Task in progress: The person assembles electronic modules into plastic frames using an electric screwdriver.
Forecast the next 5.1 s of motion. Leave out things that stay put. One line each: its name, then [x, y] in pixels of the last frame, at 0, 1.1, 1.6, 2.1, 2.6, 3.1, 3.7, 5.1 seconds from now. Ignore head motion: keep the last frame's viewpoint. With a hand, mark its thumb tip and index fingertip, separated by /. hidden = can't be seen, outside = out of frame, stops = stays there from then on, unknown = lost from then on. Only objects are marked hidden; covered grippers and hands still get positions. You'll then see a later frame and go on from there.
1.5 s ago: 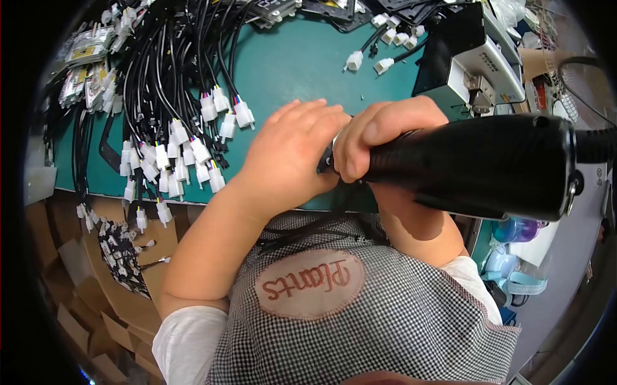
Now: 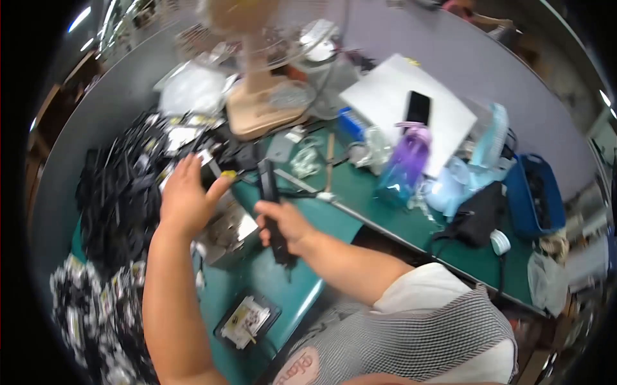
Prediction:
black electric screwdriver: [273, 214] [273, 211] [274, 208] [279, 207] [280, 208] [273, 214] [280, 207] [281, 232]
left hand: [225, 181]/[194, 159] [176, 311]/[148, 286] [180, 322]/[164, 309] [176, 324]/[163, 313] [177, 323]/[167, 313] [172, 331]/[169, 322] [235, 345]/[225, 327] [260, 345]/[239, 340]
right hand: [258, 204]/[263, 215] [259, 199]/[260, 205] [260, 198]/[261, 203] [266, 194]/[264, 202] [269, 193]/[265, 200] [261, 201]/[258, 208] [266, 196]/[264, 204] [284, 220]/[259, 207]

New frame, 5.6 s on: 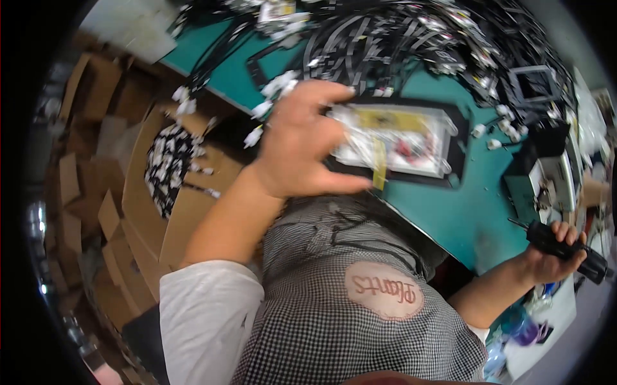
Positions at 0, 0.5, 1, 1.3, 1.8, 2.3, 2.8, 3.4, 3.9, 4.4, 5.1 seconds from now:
black electric screwdriver: [564, 250] [564, 237] [546, 231] [542, 226] [546, 225] [542, 227] [546, 236] [546, 239] [547, 234] stops
black frame with wired module fitted: [393, 141] [138, 168] hidden hidden hidden hidden hidden hidden hidden hidden hidden
left hand: [352, 173]/[337, 136] [125, 158]/[114, 163] [289, 32]/[290, 29] [468, 131]/[458, 116] [461, 128]/[458, 119] [445, 124]/[443, 117] [434, 110]/[440, 93] [404, 66]/[408, 16] [473, 11]/outside [517, 66]/[512, 57] [515, 81]/[505, 69]
right hand: [581, 260]/[581, 235] [580, 242]/[577, 226] [554, 225]/[549, 211] [550, 220]/[546, 207] [553, 218]/[547, 204] [552, 226]/[543, 204] [558, 252]/[552, 219] [557, 258]/[553, 222] [556, 252]/[547, 219] [552, 246]/[542, 215] [553, 237]/[544, 210]

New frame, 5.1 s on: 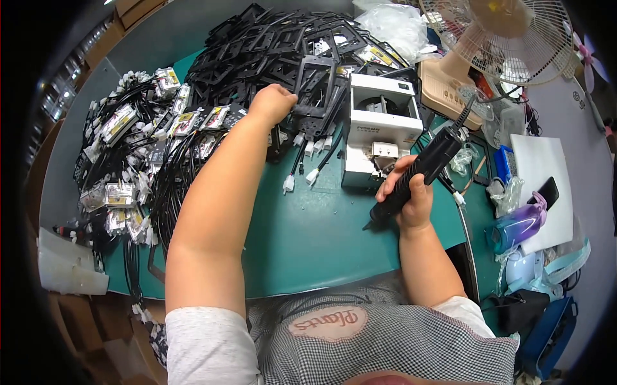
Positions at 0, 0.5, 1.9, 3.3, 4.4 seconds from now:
black electric screwdriver: [416, 176] [415, 177] [415, 176] [421, 177] [429, 184]
black plastic frame: [315, 85] [313, 86] [292, 236] [277, 224] [305, 255]
left hand: [296, 99]/[285, 98] [301, 99]/[289, 98] [273, 211]/[280, 199] [271, 258]/[267, 244] [285, 288]/[287, 274]
right hand: [421, 179]/[398, 165] [421, 178]/[397, 165] [434, 170]/[403, 159] [450, 166]/[412, 154] [477, 198]/[431, 157]

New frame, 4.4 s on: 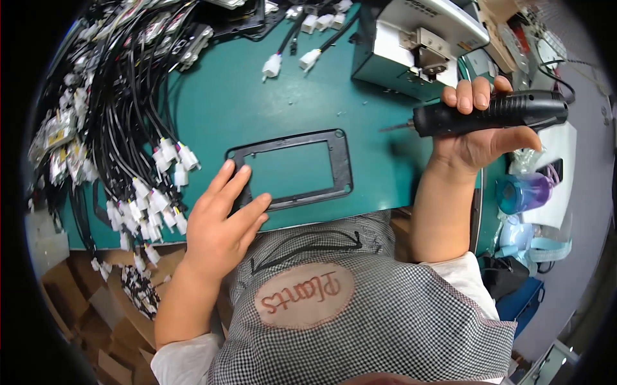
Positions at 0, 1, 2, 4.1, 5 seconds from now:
black electric screwdriver: [489, 114] [486, 152] [482, 157] [515, 143] [481, 144]
left hand: [260, 218]/[263, 199] [300, 194]/[297, 153] [333, 211]/[329, 204] unknown
right hand: [537, 157]/[507, 82] [563, 222]/[546, 102] [568, 211]/[518, 98] [568, 208]/[555, 102] [533, 221]/[490, 95]

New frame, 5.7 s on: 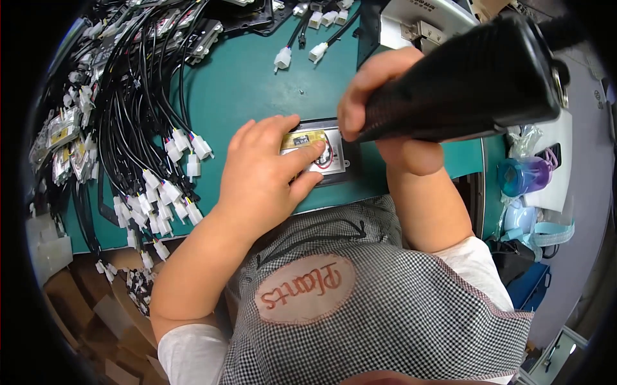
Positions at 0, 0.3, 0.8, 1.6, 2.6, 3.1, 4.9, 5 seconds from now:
black electric screwdriver: [448, 91] [487, 119] [501, 149] [507, 193] [469, 166] [504, 128] [473, 184] [471, 184]
white electronic module with cables: [310, 152] [312, 153] [303, 156] [303, 156] [310, 151] [311, 151] [294, 164] [294, 164]
left hand: [312, 177]/[318, 149] [310, 174]/[315, 146] [302, 85]/[295, 78] [336, 162]/[345, 170] [306, 177]/[305, 154] [307, 179]/[304, 157] [319, 197]/[318, 208] [320, 200]/[319, 210]
right hand: [433, 176]/[359, 70] [530, 200]/[474, 74] [534, 237]/[507, 106] [562, 278]/[566, 172] [470, 251]/[403, 128] [538, 183]/[504, 91] [554, 242]/[518, 143] [555, 242]/[518, 142]

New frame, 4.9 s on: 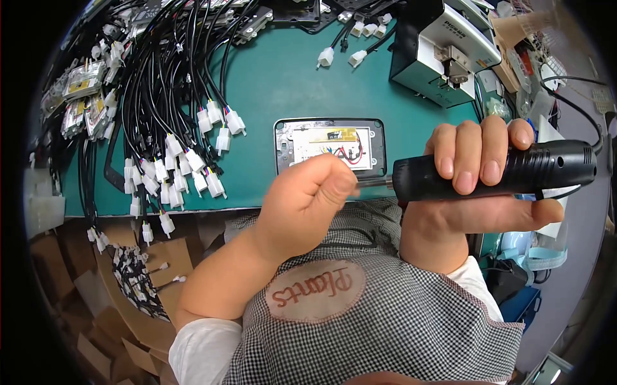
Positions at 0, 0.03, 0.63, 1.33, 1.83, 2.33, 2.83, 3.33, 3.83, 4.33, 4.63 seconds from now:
black electric screwdriver: [494, 171] [493, 171] [426, 152] [418, 124] [511, 145] [478, 80] [498, 110] [486, 102] [496, 112] [489, 116] [485, 115]
black plastic frame: [330, 148] [330, 148] [330, 148] [330, 148] [308, 139] [98, 305] hidden hidden hidden hidden hidden
white electronic module with cables: [332, 148] [332, 148] [317, 145] [318, 144] [294, 148] [98, 305] hidden hidden hidden hidden hidden
black plastic frame: hidden hidden hidden hidden hidden hidden hidden outside outside [329, 95] [331, 126]
left hand: [353, 181]/[346, 195] [353, 184]/[347, 197] [292, 171]/[296, 143] [300, 172]/[302, 143] [262, 187]/[246, 153] [112, 326]/[102, 328] [91, 210]/[88, 203] outside outside [298, 99]/[295, 112] [298, 179]/[294, 165]
right hand: [558, 223]/[528, 136] [558, 223]/[528, 135] [489, 221]/[414, 104] [459, 196]/[374, 92] [564, 204]/[528, 104] [545, 114]/[486, 50] [510, 125]/[478, 79] [490, 111]/[464, 88] [490, 123]/[466, 96] [511, 122]/[486, 95] [514, 116]/[493, 91]

